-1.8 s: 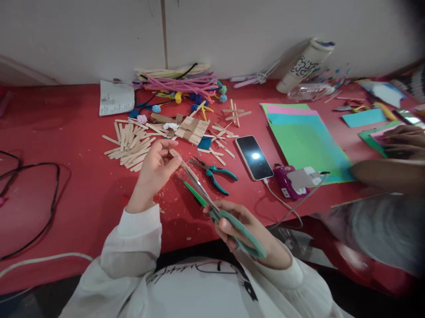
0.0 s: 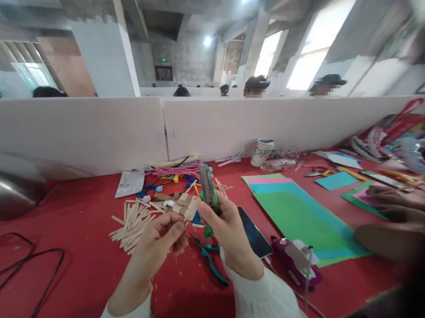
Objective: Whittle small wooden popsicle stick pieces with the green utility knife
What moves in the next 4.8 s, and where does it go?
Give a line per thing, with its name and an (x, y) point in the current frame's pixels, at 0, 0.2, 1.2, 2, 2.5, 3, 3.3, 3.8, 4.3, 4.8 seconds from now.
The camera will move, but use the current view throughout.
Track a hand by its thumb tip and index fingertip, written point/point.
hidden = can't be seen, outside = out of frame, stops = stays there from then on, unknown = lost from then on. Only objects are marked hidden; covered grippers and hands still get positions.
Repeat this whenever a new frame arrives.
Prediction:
green utility knife: (209, 198) (199, 217) (189, 223) (182, 252) (181, 253) stops
notched wooden popsicle stick: (187, 215) (172, 205) (174, 244) (159, 246) (159, 250) (160, 254) (160, 254) (161, 254) stops
left hand: (186, 223)/(184, 230) (165, 214)/(167, 215) (177, 240)/(173, 242) (155, 243)/(160, 249) (158, 251)/(163, 256) (158, 251)/(163, 257) (158, 250)/(161, 258) (160, 250)/(165, 259) (160, 249)/(165, 257) (162, 249)/(164, 249)
right hand: (198, 203)/(202, 209) (190, 221)/(187, 216) (181, 238)/(182, 229) (178, 264)/(180, 241) (179, 267)/(177, 240) (176, 264)/(176, 240) (177, 265)/(178, 242) (176, 265)/(174, 244) (174, 266)/(173, 243) (176, 265)/(174, 240)

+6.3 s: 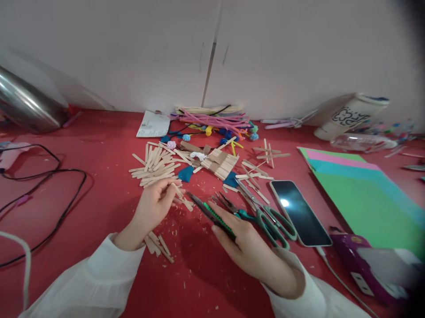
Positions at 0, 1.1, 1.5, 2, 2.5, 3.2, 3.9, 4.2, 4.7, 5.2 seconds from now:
green utility knife: (213, 216) (211, 225) (212, 225) (206, 221) (214, 228) (211, 226) (217, 225) (216, 226) (214, 229) (217, 232)
notched wooden popsicle stick: (183, 198) (186, 201) (187, 201) (187, 203) (186, 200) (187, 203) (181, 198) (178, 205) (184, 207) (187, 207)
left hand: (177, 184)/(181, 185) (184, 192)/(187, 192) (183, 191)/(186, 193) (180, 191)/(184, 191) (181, 190)/(185, 191) (183, 192)/(185, 196) (181, 194)/(179, 195) (179, 205)/(170, 210) (183, 208)/(182, 211) (184, 211)/(184, 213)
right hand: (216, 226)/(206, 203) (219, 235)/(205, 212) (220, 235)/(204, 212) (222, 239)/(204, 217) (220, 236)/(203, 212) (227, 244)/(200, 223) (220, 232)/(209, 210) (222, 233)/(208, 211) (220, 237)/(206, 215) (223, 237)/(208, 217)

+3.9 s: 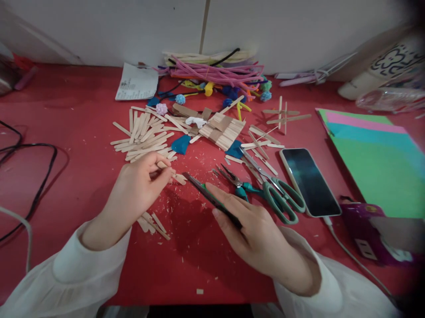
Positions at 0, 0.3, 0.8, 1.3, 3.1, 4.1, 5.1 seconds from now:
green utility knife: (216, 203) (216, 204) (213, 207) (216, 210) (250, 244) hidden (236, 254)
notched wooden popsicle stick: (173, 174) (170, 182) (178, 183) (181, 183) (196, 210) stops
left hand: (172, 170)/(169, 171) (171, 182)/(160, 188) (176, 185)/(176, 188) (178, 188)/(178, 190) (185, 218)/(207, 205) stops
right hand: (221, 211)/(207, 186) (222, 212)/(206, 188) (221, 215)/(203, 192) (224, 215)/(205, 194) (229, 227)/(210, 223) unknown

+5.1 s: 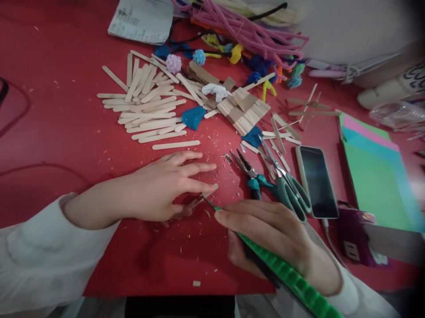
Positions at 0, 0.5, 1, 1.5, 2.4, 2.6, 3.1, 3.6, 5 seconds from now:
green utility knife: (269, 262) (275, 247) (280, 253) (285, 260) (299, 247) (303, 213) (286, 254) (280, 259) (304, 257)
notched wooden popsicle stick: (201, 198) (202, 197) (202, 197) (210, 200) stops
left hand: (187, 203)/(214, 193) (187, 201)/(216, 192) (189, 202)/(216, 187) (185, 206)/(192, 216) (178, 223)/(192, 221) (174, 223)/(190, 218) (175, 222)/(192, 217) (175, 223)/(190, 220) (177, 217)/(190, 214)

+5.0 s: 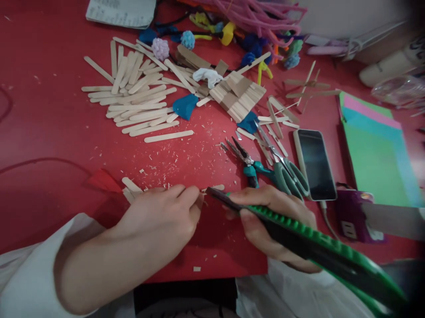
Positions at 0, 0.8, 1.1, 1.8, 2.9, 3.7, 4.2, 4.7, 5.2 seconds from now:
green utility knife: (296, 237) (299, 246) (309, 242) (315, 235) (291, 252) (308, 244) (299, 258) (352, 238) (332, 246)
notched wooden popsicle stick: (207, 191) (208, 195) (212, 189) (208, 186) (209, 184) (207, 186) (210, 196) (218, 194) (211, 189)
left hand: (174, 208)/(187, 205) (186, 208)/(195, 207) (191, 212)/(198, 203) (202, 233)/(203, 189) (207, 272)/(218, 201) (210, 252)/(213, 202) (217, 247)/(214, 204) (219, 237)/(221, 191) (201, 210)/(204, 202)
right hand: (241, 210)/(234, 203) (247, 219)/(235, 216) (254, 210)/(242, 207) (255, 208)/(244, 204) (245, 216)/(234, 213) (245, 208)/(237, 204) (244, 220)/(234, 223) (275, 201)/(274, 195) (263, 208)/(255, 204)

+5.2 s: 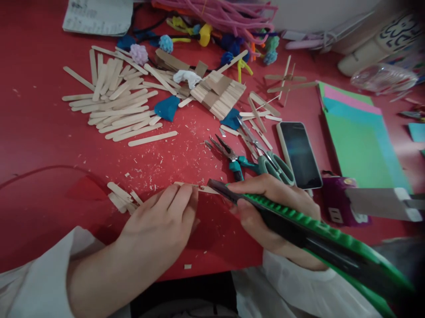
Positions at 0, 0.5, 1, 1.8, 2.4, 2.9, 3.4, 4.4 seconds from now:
green utility knife: (299, 231) (288, 232) (279, 230) (259, 248) (272, 236) (294, 212) (273, 238) hidden
left hand: (187, 209)/(191, 201) (187, 209)/(189, 205) (186, 210)/(189, 207) (174, 217)/(190, 207) (189, 214)/(194, 198) (195, 220)/(196, 193) (194, 219)/(195, 202) (197, 219)/(196, 199)
right hand: (241, 201)/(232, 198) (236, 201)/(227, 198) (232, 201)/(222, 198) (224, 211)/(217, 216) (224, 207)/(220, 205) (247, 193)/(242, 189) (234, 210)/(226, 206) unknown

